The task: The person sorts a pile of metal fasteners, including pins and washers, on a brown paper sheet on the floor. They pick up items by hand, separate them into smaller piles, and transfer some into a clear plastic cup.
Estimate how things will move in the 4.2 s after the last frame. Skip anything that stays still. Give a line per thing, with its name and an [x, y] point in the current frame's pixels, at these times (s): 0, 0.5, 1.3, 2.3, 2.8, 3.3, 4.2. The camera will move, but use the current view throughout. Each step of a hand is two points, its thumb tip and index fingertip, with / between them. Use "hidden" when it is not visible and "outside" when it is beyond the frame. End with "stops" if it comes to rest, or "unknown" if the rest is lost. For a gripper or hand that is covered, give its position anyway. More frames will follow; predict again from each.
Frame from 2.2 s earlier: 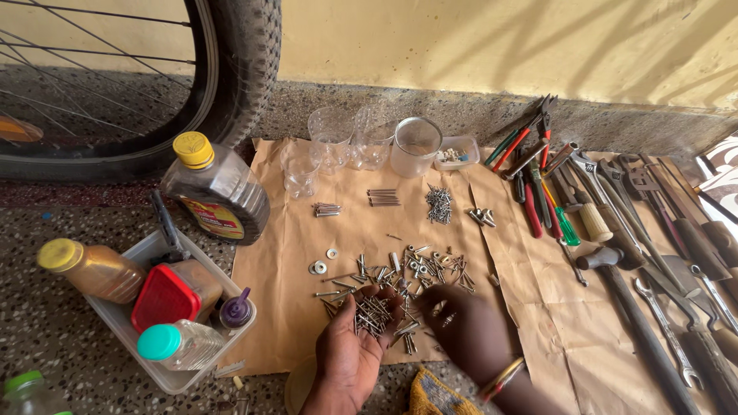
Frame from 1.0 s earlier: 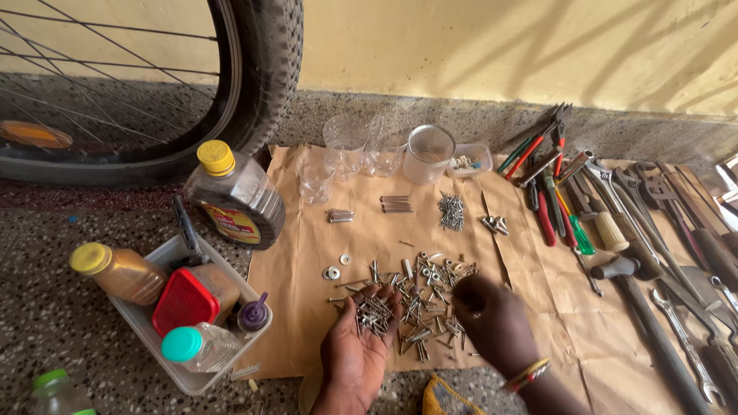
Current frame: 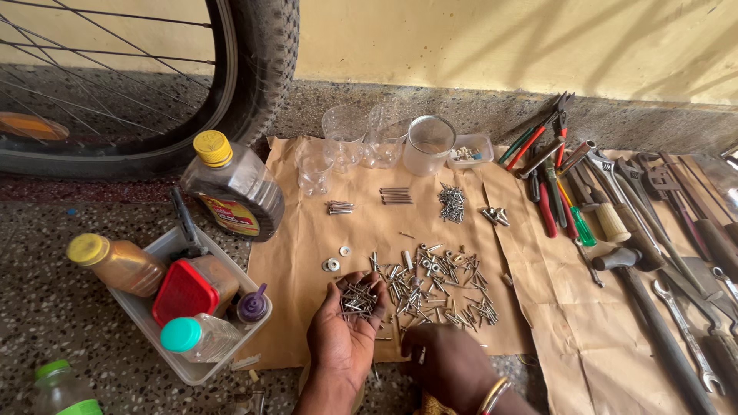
handful of metal nails: [357, 300] [355, 296] [366, 297] [357, 296] [362, 300] [363, 301] [375, 302]
left hand: [329, 283]/[358, 277] [326, 281]/[353, 275] [338, 278]/[367, 271] [329, 279]/[358, 275] [333, 281]/[362, 277] [336, 282]/[364, 278] [349, 283]/[376, 280]
right hand: [405, 367]/[409, 353] [381, 370]/[383, 359] [400, 320]/[405, 311] [458, 298]/[450, 269] [453, 283]/[463, 285] [461, 285]/[470, 288] [464, 284]/[464, 281]

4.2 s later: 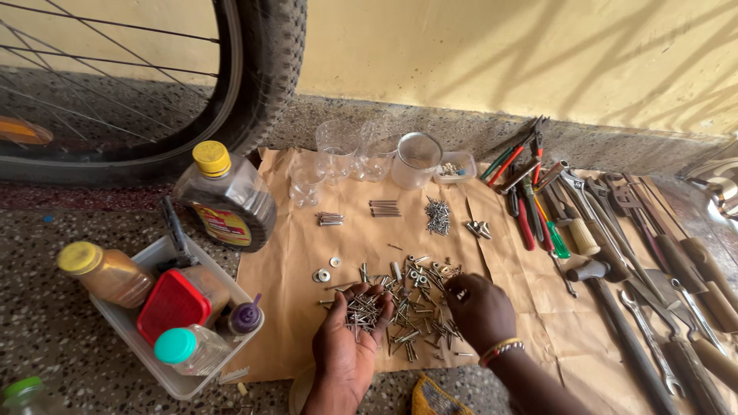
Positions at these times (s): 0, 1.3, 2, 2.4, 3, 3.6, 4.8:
right hand: [448, 293]/[448, 290] [399, 333]/[401, 323] [472, 338]/[476, 326] [477, 328]/[477, 319] [451, 274]/[451, 273] [377, 338]/[383, 328] [453, 269]/[452, 270]

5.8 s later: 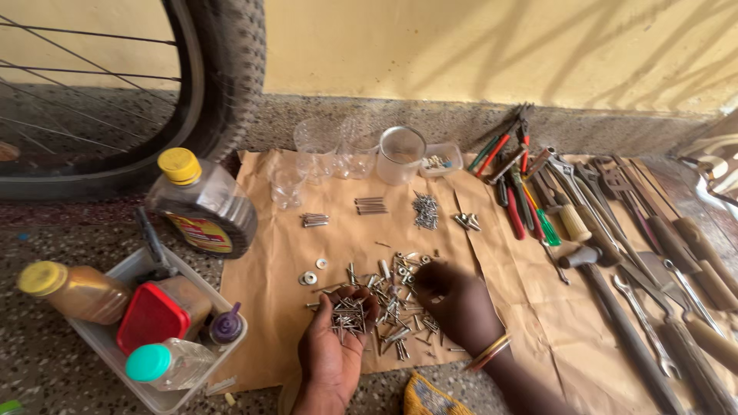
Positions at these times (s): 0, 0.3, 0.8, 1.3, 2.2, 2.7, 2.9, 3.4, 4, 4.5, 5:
handful of metal nails: [348, 315] [343, 308] [335, 310] [335, 313] [323, 305] [331, 310] [341, 319] [333, 312] [339, 318] [357, 327] [347, 328]
left hand: [321, 295]/[348, 292] [314, 297]/[344, 292] [306, 294]/[332, 288] [308, 293]/[336, 291] [294, 290]/[320, 280] [303, 294]/[329, 288] [316, 300]/[343, 294] [303, 297]/[330, 291] [311, 301]/[338, 294] [333, 307]/[349, 309] [329, 311]/[344, 313]
right hand: [421, 289]/[418, 277] [346, 349]/[342, 336] [420, 414]/[409, 386] [431, 397]/[413, 345] [469, 345]/[453, 300] [427, 325]/[422, 315] [414, 332]/[412, 323] [414, 336]/[408, 327] [417, 317]/[420, 311] [403, 332]/[402, 317] [436, 409]/[428, 375]

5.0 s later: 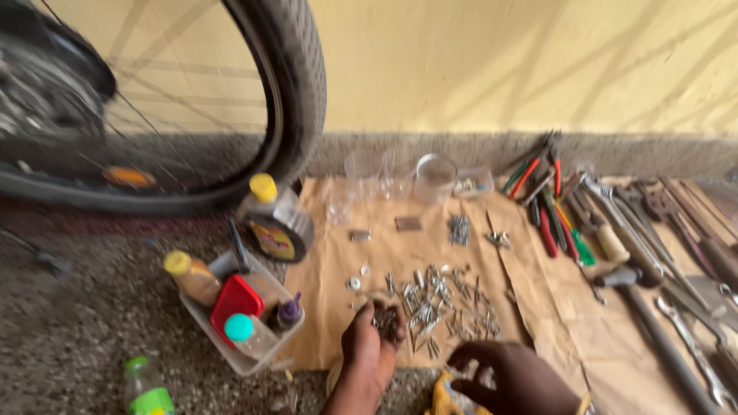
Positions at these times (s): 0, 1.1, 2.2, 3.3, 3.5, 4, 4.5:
handful of metal nails: [384, 319] hidden [358, 217] [364, 221] stops
left hand: [369, 303]/[381, 305] [368, 221]/[370, 212] [362, 240]/[349, 217] [354, 212]/[349, 214] [354, 212]/[350, 214] [351, 233]/[349, 232] [409, 277]/[397, 265]
right hand: [456, 384]/[451, 358] [456, 363]/[449, 352] [457, 371]/[447, 354] [448, 368]/[441, 358] [448, 368]/[440, 358] [468, 375]/[451, 347] [472, 378]/[463, 339]

